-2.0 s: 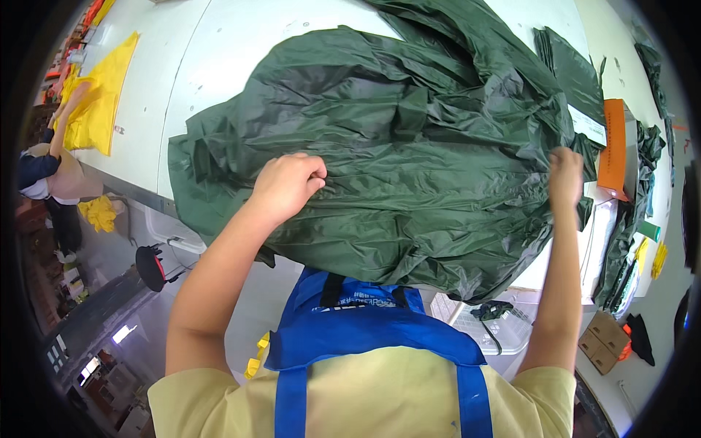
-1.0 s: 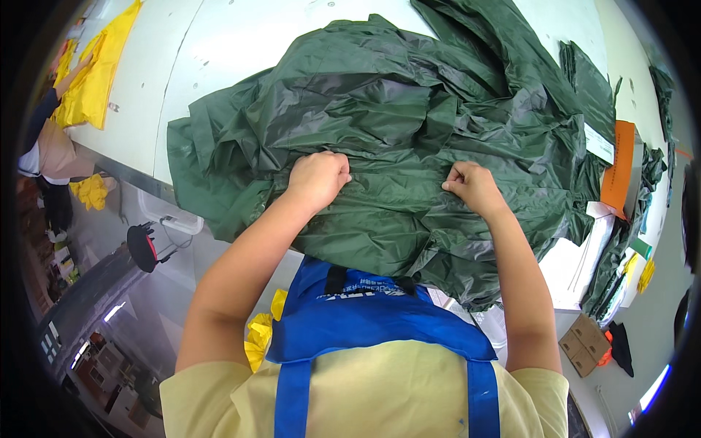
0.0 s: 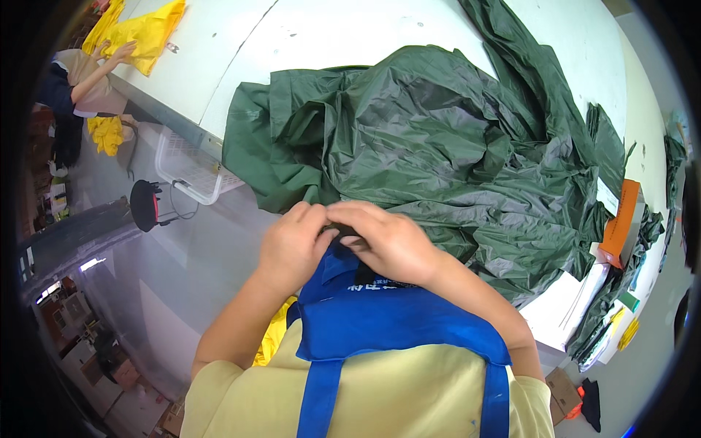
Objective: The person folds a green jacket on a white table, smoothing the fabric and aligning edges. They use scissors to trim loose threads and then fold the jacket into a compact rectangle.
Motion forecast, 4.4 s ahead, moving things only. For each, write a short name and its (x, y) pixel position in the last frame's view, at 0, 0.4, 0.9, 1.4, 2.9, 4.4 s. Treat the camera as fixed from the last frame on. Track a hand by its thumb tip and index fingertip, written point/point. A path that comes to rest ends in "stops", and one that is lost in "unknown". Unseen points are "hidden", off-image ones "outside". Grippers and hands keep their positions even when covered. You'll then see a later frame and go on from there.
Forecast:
dark green rain jacket: (433, 181) (420, 181) (399, 179) (401, 177) (398, 175) (413, 175)
small thread snips (scissors): hidden hidden (396, 239) (398, 240) (509, 251) hidden
left hand: (327, 232)/(323, 224) (339, 179)/(331, 180) (343, 218)/(331, 217) (344, 224)/(330, 224) (258, 155)/(258, 146) (296, 160)/(307, 148)
right hand: (348, 244)/(336, 219) (348, 249)/(339, 241) (359, 223)/(366, 215) (363, 224)/(371, 220) (493, 255)/(501, 247) (606, 225)/(603, 206)

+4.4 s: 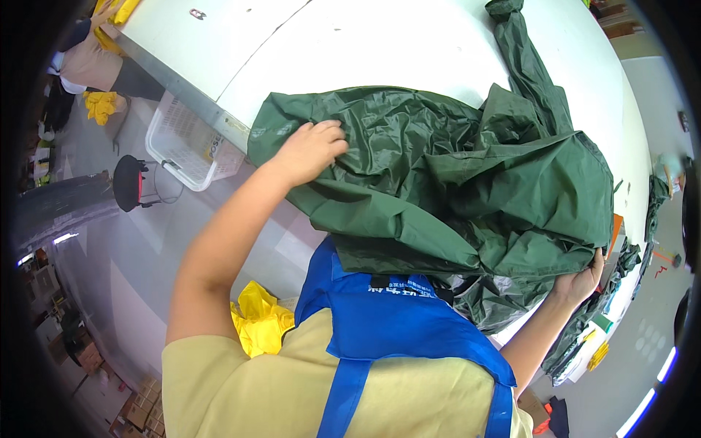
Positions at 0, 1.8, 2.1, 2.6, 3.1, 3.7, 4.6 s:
dark green rain jacket: (449, 192) (468, 195) (445, 189) (452, 194) (477, 186) (489, 200) (510, 199)
left hand: (328, 159)/(343, 148) (326, 198)/(318, 143) (307, 194)/(308, 155) (314, 198)/(327, 171) (253, 48)/(278, 36) outside (254, 56)/(246, 43)
right hand: (598, 251)/(597, 236) (560, 253)/(571, 252) (504, 321)/(503, 326) (521, 310)/(527, 316) (517, 318)/(506, 320) (602, 341)/(601, 331) (553, 288)/(556, 276)

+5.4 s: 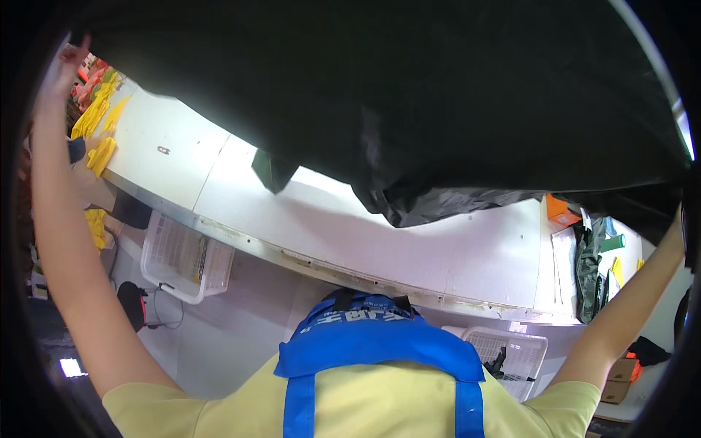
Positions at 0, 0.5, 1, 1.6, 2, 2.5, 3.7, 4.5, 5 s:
dark green rain jacket: hidden hidden (399, 98) (384, 145) (372, 143) (374, 140) (367, 169) (349, 161) (360, 170)

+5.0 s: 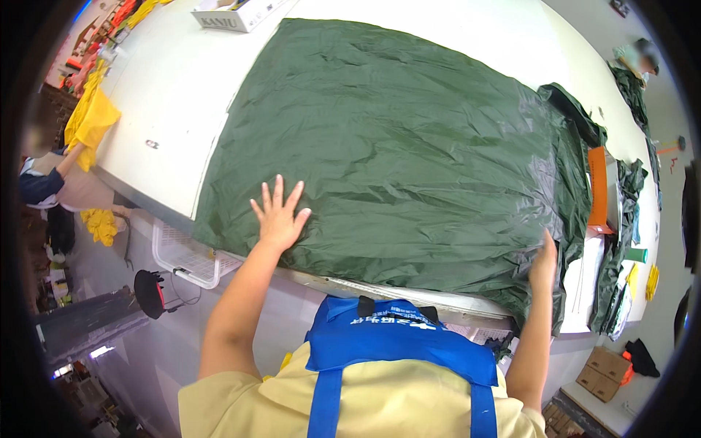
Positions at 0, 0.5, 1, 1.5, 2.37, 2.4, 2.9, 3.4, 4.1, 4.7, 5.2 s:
dark green rain jacket: (389, 164) (415, 158) (426, 167) (468, 195) (480, 192) (480, 191) (483, 200) (487, 210) (479, 217) (470, 194) (452, 200)
left hand: (305, 213)/(295, 185) (273, 169)/(266, 145) (381, 217)/(389, 191) (487, 283)/(498, 267) (471, 306)/(489, 268) (470, 306)/(488, 269) (471, 315)/(485, 280) (507, 297)/(521, 278) (502, 307)/(512, 296) (472, 291)/(474, 278) (380, 171)/(372, 143)
right hand: (544, 251)/(549, 231) (515, 199)/(517, 184) (547, 302)/(547, 303) (524, 308)/(533, 288) (571, 232)/(566, 236) (570, 224)/(565, 230) (546, 237)/(563, 222) (515, 340)/(505, 339) (518, 355)/(521, 337) (556, 277)/(554, 261) (554, 261)/(553, 255)

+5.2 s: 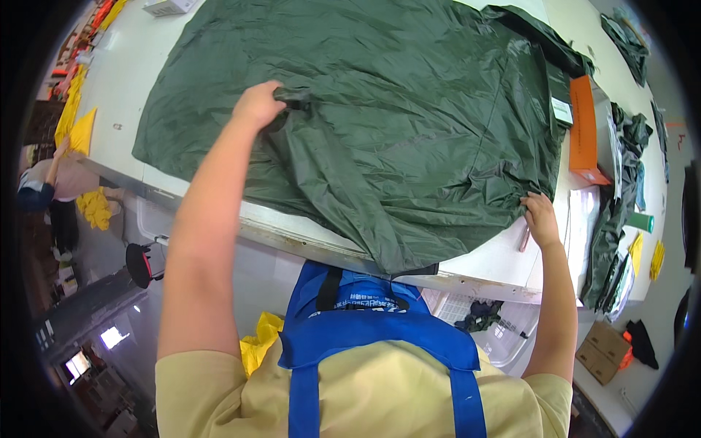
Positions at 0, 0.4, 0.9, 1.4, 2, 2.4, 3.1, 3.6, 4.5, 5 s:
dark green rain jacket: (367, 126) (360, 116) (295, 105) (196, 114) (191, 122) (203, 123) (233, 103) (222, 107) (329, 103) (326, 106)
small thread snips (scissors): (525, 239) (525, 239) (525, 239) (525, 239) (525, 239) (525, 239) (553, 214) (280, 220) (509, 266) (537, 270)
left hand: (281, 103)/(274, 78) (190, 142)/(192, 127) (190, 140)/(190, 132) (201, 221)/(184, 225) (193, 233)/(164, 202) (220, 223)/(194, 224) (228, 195)/(204, 198) (248, 213)/(224, 217) (189, 134)/(192, 131) (206, 97)/(203, 101)
right hand: (528, 214)/(526, 206) (520, 183)/(531, 178) (338, 210)/(357, 178) (249, 210)/(264, 151) (256, 222)/(278, 158) (452, 188)/(469, 176) (545, 222)/(546, 218) (283, 241)/(295, 199) (536, 251)/(541, 256) (463, 171)/(485, 157)

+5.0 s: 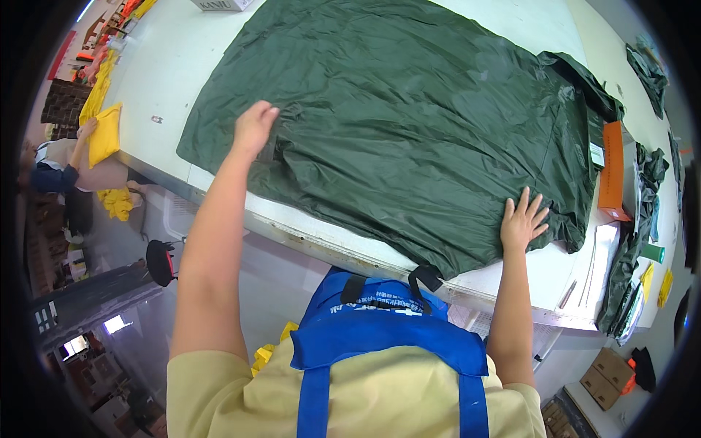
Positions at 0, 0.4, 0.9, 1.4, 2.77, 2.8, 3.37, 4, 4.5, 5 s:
dark green rain jacket: (400, 137) (390, 135) (384, 144) (384, 147) (371, 135) (373, 135) (373, 121) (437, 126) (440, 129) (432, 128)
left hand: (270, 111)/(264, 114) (254, 134)/(264, 138) (271, 110)/(275, 122) (274, 119)/(267, 102) (236, 175)/(213, 171) (235, 177)/(214, 171) (224, 91)/(223, 100) (389, 111)/(388, 103) (434, 202)/(436, 204) (434, 211)/(439, 202)

